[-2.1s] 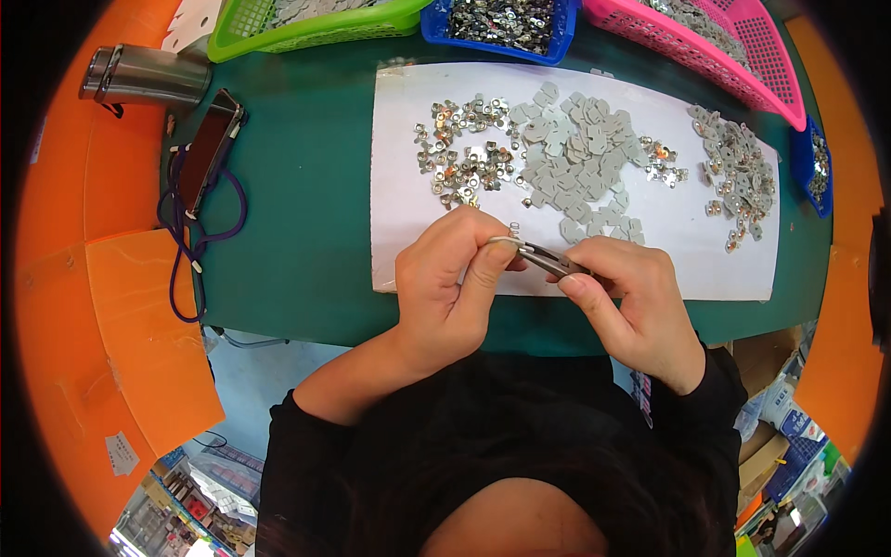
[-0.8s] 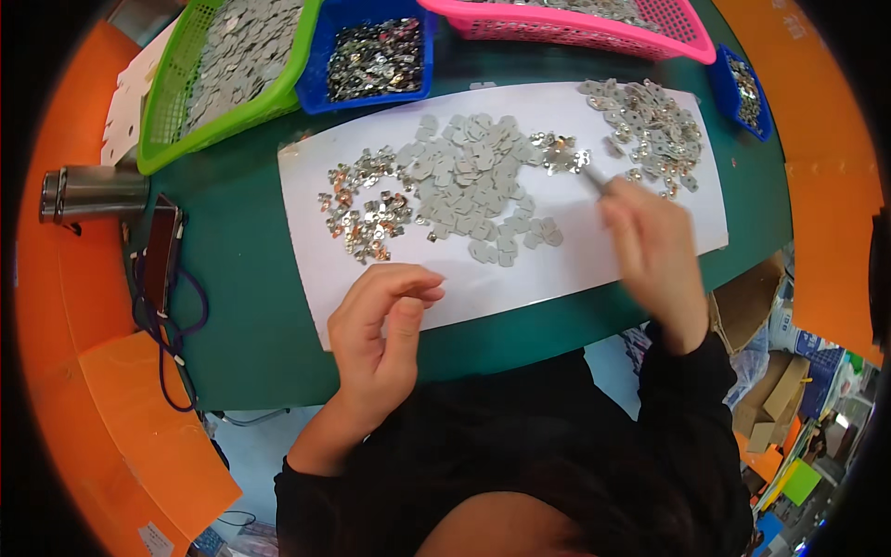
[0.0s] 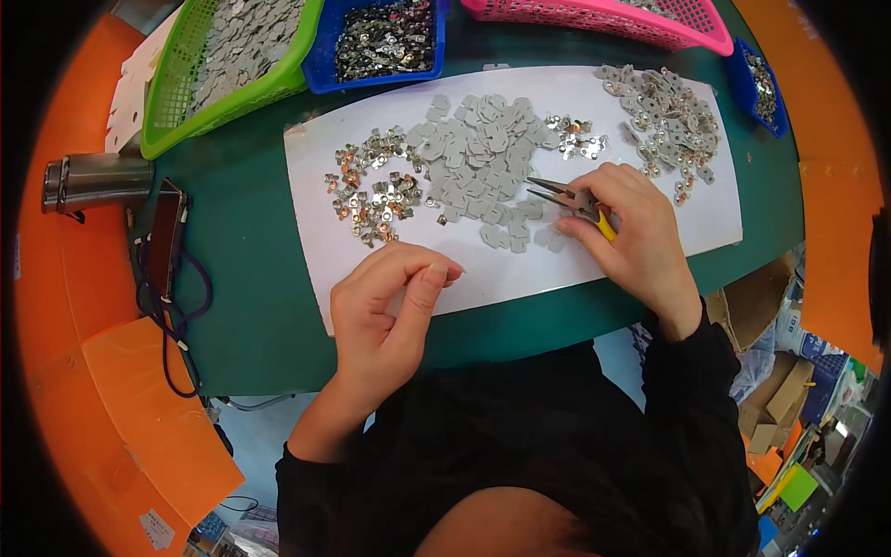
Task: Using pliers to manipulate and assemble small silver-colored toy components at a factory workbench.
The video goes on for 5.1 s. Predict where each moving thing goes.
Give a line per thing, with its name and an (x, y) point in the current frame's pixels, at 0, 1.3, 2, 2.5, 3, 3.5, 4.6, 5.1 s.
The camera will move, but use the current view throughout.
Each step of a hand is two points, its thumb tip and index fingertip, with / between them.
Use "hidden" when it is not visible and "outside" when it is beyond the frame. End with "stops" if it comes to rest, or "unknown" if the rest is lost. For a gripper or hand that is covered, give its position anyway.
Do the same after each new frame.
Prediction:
yellow-handled needle-nose pliers: (585, 206) (576, 157) (530, 242) (528, 250) (516, 256) (519, 269) (499, 305) (505, 285)
small gray plate: (551, 238) (455, 237) (475, 272) (448, 270) (446, 267) (449, 278) (435, 305) (430, 283)
silver spring contact: hidden hidden (480, 260) (457, 256) (452, 253) (454, 265) (444, 291) (440, 274)
left hand: (436, 267)/(444, 275) (455, 246)/(454, 203) (464, 273)/(457, 236) (435, 276)/(442, 249) (437, 267)/(439, 244) (441, 276)/(446, 257) (419, 289)/(425, 295) (420, 284)/(419, 283)
right hand: (569, 218)/(578, 196) (567, 167)/(578, 148) (501, 267)/(511, 244) (505, 290)/(528, 230) (507, 282)/(515, 242) (513, 292)/(518, 258) (501, 300)/(531, 350) (513, 301)/(532, 291)

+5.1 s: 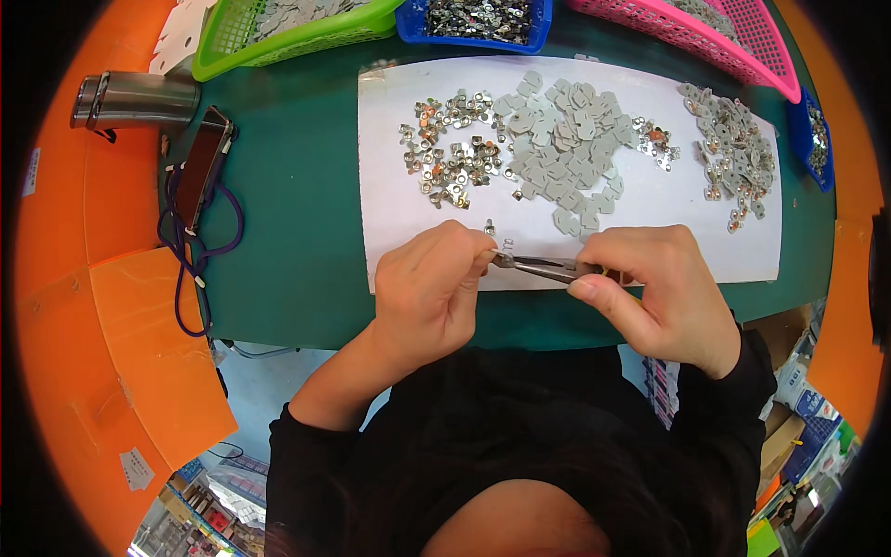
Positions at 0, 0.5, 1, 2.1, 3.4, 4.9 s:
yellow-handled needle-nose pliers: (571, 272) (580, 270) (584, 268) (584, 265) (491, 258) (558, 232)
small gray plate: (497, 255) (508, 265) (510, 275) (511, 279) (420, 241) (498, 294)
silver spring contact: (507, 248) (515, 260) hidden hidden (421, 225) hidden
silver metal contact clip: (489, 226) (489, 226) (489, 226) (489, 226) (489, 226) (506, 278)
left hand: (483, 254)/(485, 253) (486, 267)/(493, 264) (481, 276)/(493, 273) (482, 277)/(496, 272) (391, 226)/(409, 237) (469, 283)/(487, 264)
right hand: (578, 289)/(594, 283) (581, 288)/(607, 268) (590, 287)/(616, 265) (596, 282)/(612, 263) (533, 249)/(505, 222) (511, 256)/(517, 261)

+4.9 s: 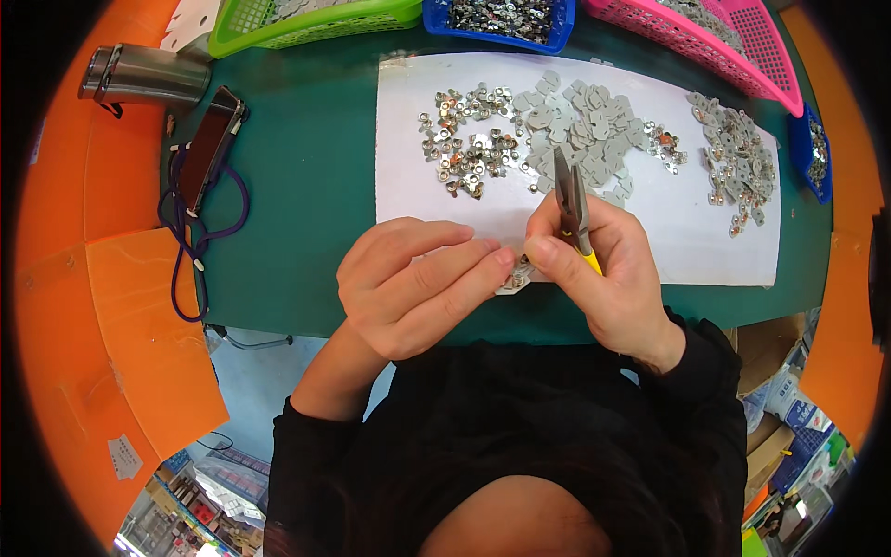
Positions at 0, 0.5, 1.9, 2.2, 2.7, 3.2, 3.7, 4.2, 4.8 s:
yellow-handled needle-nose pliers: (575, 223) (577, 253) (573, 255) (552, 271) (540, 264) (545, 249) (543, 248) (734, 179) (629, 266)
small gray plate: (512, 283) (497, 274) (470, 229) (482, 243) (475, 238) (480, 225) (481, 223) hidden hidden
silver spring contact: hidden hidden hidden (490, 230) (481, 222) (490, 213) (488, 209) hidden hidden
silver metal contact clip: (525, 265) (508, 262) (486, 233) hidden hidden hidden hidden hidden hidden
left hand: (483, 272)/(503, 253) (491, 263)/(500, 237) (477, 235)/(487, 222) (483, 242)/(495, 239) (475, 236)/(479, 240) (484, 229)/(491, 235) (481, 227)/(493, 234) (470, 207)/(486, 186) (517, 233)/(527, 222)
right hand: (530, 244)/(533, 251) (530, 269)/(531, 248) (567, 274)/(565, 274) (558, 257)/(559, 318) (555, 275)/(558, 280) (552, 261)/(560, 259) (552, 262)/(555, 264) (737, 204)/(729, 215) (629, 277)/(637, 249)

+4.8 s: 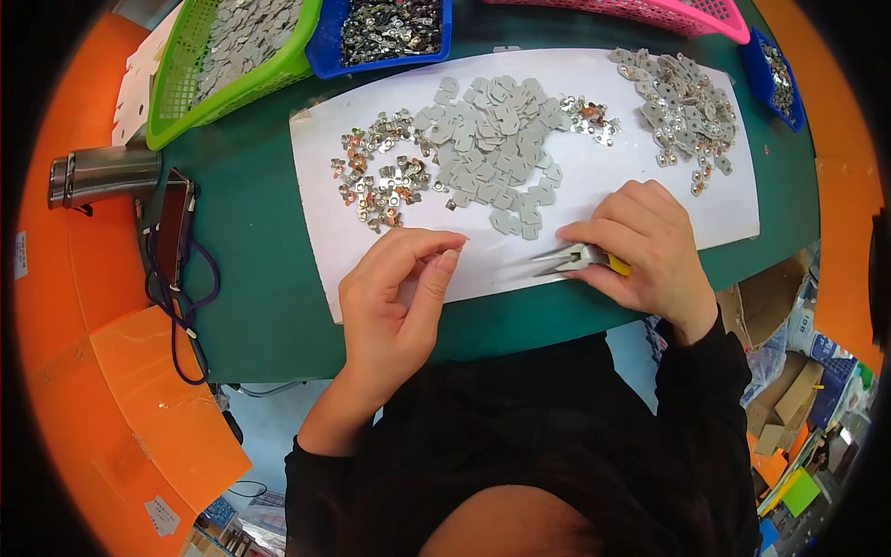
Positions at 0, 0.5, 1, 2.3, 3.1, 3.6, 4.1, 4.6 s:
yellow-handled needle-nose pliers: (582, 258) (588, 291) (529, 324) (552, 223) (538, 260) (519, 259) (517, 256) (498, 262)
small gray plate: (565, 258) (563, 264) (513, 271) (482, 261) (470, 295) (442, 271) (446, 271) (422, 261)
silver spring contact: hidden hidden hidden (495, 245) (477, 283) (453, 255) (456, 253) (436, 240)
left hand: (446, 255)/(454, 241) (499, 268)/(505, 251) (498, 277)/(507, 265) (482, 270)/(465, 241) (447, 280)/(462, 254) (438, 269)/(437, 252) (442, 266)/(439, 252) (411, 251)/(432, 265)
right hand: (587, 268)/(585, 238) (586, 278)/(585, 263) (547, 281)/(532, 264) (514, 244)/(515, 231) (496, 281)/(492, 262) (504, 294)/(512, 236) (499, 282)/(509, 245) (494, 286)/(502, 258)

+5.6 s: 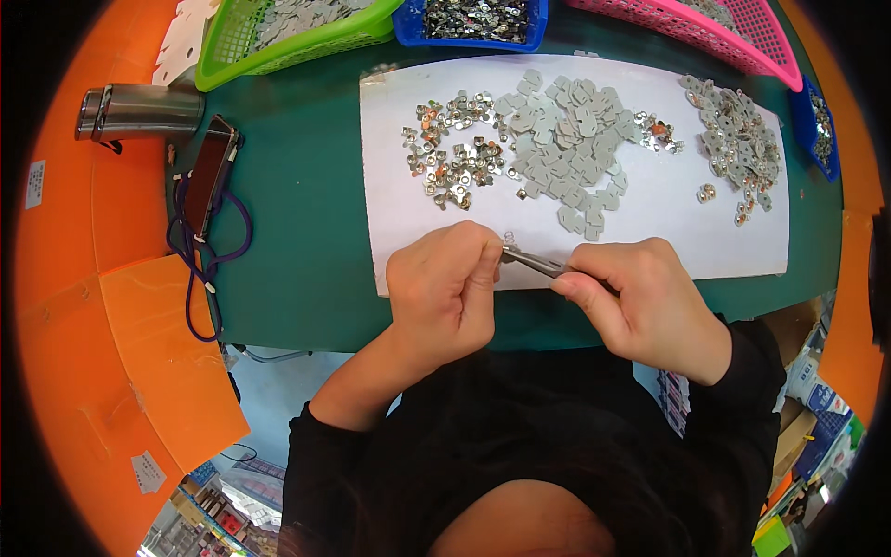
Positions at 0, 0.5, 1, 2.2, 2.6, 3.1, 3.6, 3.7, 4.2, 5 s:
yellow-handled needle-nose pliers: (555, 270) (587, 261) (586, 266) (559, 318) (532, 239) (529, 203) (575, 162) (575, 181) (570, 206) (578, 240)
small gray plate: (504, 249) (516, 264) (514, 287) hidden (379, 233) (428, 242) (513, 241) (521, 240) (533, 267) (514, 315)
silver spring contact: (508, 237) hidden hidden hidden (383, 217) (432, 226) hidden hidden hidden hidden
silver metal contact clip: hidden hidden hidden hidden hidden hidden (524, 202) (524, 215) (535, 250) (524, 301)
left hand: (497, 244)/(492, 262) (497, 253)/(493, 262) (502, 269)/(494, 276) (500, 325)/(489, 334) (349, 212)/(374, 242) (396, 219)/(421, 247) (472, 229)/(515, 228) (485, 230)/(519, 232) (521, 269)/(527, 266) (503, 293)/(503, 274)
right hand: (568, 286)/(580, 293) (596, 275)/(613, 262) (597, 278)/(622, 257) (570, 332)/(598, 300) (557, 250)/(528, 206) (541, 222)/(532, 190) (534, 195)/(533, 193) (531, 207)/(530, 204) (539, 252)/(548, 244) (530, 283)/(542, 278)

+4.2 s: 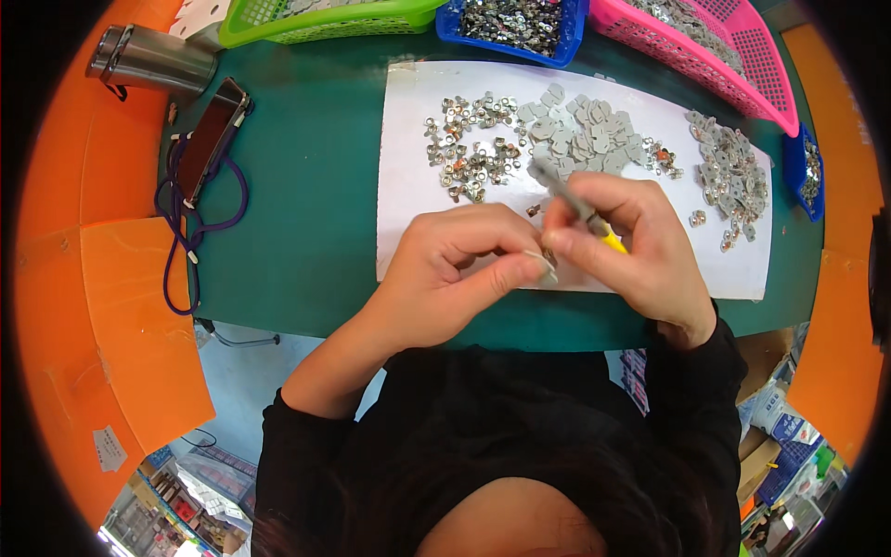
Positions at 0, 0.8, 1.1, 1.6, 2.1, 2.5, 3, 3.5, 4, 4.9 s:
yellow-handled needle-nose pliers: (585, 213) (593, 243) (578, 260) (557, 295) (550, 246) (550, 246) (562, 248) (551, 283) (548, 279) (548, 259)
small gray plate: (543, 266) (521, 311) (509, 300) (484, 284) (467, 256) (476, 260) (481, 243) (486, 263) (478, 260) (481, 236)
silver metal contact clip: (547, 251) (537, 296) (521, 289) (501, 270) (485, 249) (484, 250) hidden hidden hidden hidden
left hand: (532, 266)/(537, 265) (510, 289)/(517, 269) (517, 292)/(514, 258) (496, 272)/(495, 239) (476, 255)/(478, 229) (492, 256)/(480, 225) (482, 239)/(484, 232) (485, 258)/(488, 259) (482, 251)/(482, 263) (481, 235)/(487, 244)
right hand: (552, 252)/(559, 247) (546, 279)/(554, 277) (538, 286)/(545, 271) (557, 282)/(533, 245) (585, 246)/(554, 196) (590, 250)/(562, 205) (579, 267)/(577, 237) (563, 288)/(559, 330) (548, 299)/(557, 301) (551, 279)/(560, 266)

